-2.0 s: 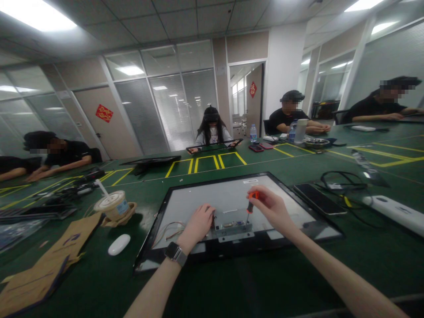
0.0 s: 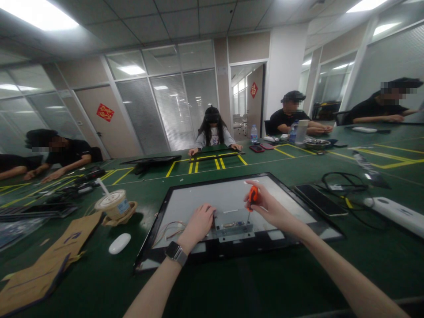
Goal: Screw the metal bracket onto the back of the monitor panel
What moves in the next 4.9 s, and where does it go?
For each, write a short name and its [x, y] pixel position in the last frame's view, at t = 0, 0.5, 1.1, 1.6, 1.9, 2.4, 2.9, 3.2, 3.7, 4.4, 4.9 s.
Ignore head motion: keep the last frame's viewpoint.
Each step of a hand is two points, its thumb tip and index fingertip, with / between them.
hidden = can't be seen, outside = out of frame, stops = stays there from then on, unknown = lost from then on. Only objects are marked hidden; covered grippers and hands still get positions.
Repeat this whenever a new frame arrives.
orange-handled screwdriver: [250, 205] [257, 195] [269, 202] [278, 206] stops
left hand: [211, 215]/[216, 212] [211, 215]/[216, 211] [211, 213]/[217, 211] [221, 237]/[220, 216] [220, 232]/[220, 213] [219, 222]/[219, 207] [220, 224]/[218, 206] [221, 236]/[221, 215] [220, 234]/[221, 213] [223, 233]/[225, 214] [224, 232]/[230, 216]
right hand: [252, 205]/[246, 183] [257, 194]/[259, 171] [275, 204]/[267, 201] [252, 231]/[240, 209] [252, 225]/[244, 207] [247, 219]/[240, 205] [247, 220]/[239, 203] [253, 229]/[241, 208] [253, 228]/[243, 208] [245, 230]/[237, 211] [245, 229]/[237, 215]

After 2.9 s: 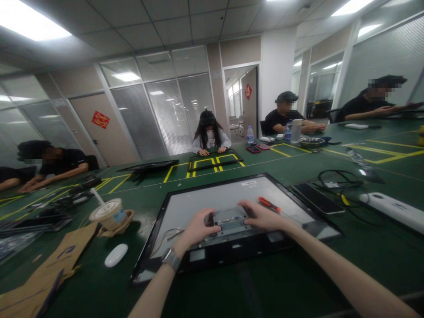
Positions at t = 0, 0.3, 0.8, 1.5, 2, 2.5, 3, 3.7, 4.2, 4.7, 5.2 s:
orange-handled screwdriver: [275, 208] [275, 208] [275, 208] [275, 208] [275, 208] [275, 208] [275, 208] [271, 204] [252, 205] [219, 215] [212, 215]
metal bracket: [231, 222] [233, 228] stops
left hand: [218, 228]/[216, 210] [220, 241]/[220, 219] [219, 239]/[220, 217] [222, 238]/[224, 218] [223, 236]/[228, 220] [223, 235]/[234, 226] [223, 236]/[234, 230] [216, 218]/[223, 217] [219, 211]/[221, 200] [211, 204]/[209, 194] [210, 205]/[203, 197]
right hand: [246, 222]/[237, 206] [252, 232]/[240, 210] [252, 230]/[241, 211] [244, 234]/[236, 214] [245, 233]/[236, 218] [243, 232]/[234, 220] [243, 231]/[234, 222] [266, 203]/[273, 205] [247, 199]/[243, 205] [237, 215]/[235, 220] [241, 214]/[235, 213]

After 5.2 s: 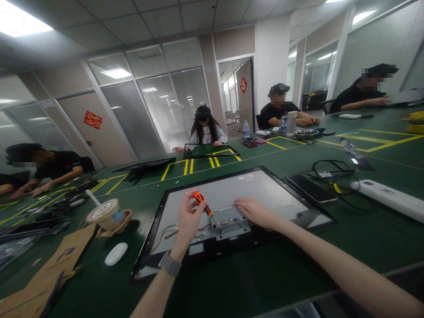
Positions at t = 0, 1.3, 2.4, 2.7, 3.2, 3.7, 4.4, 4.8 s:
left hand: [206, 200]/[199, 193] [207, 205]/[209, 198] [200, 202]/[205, 193] [202, 202]/[205, 198] [204, 205]/[206, 197] [210, 208]/[211, 204] [199, 208]/[206, 200] [202, 206]/[207, 199]

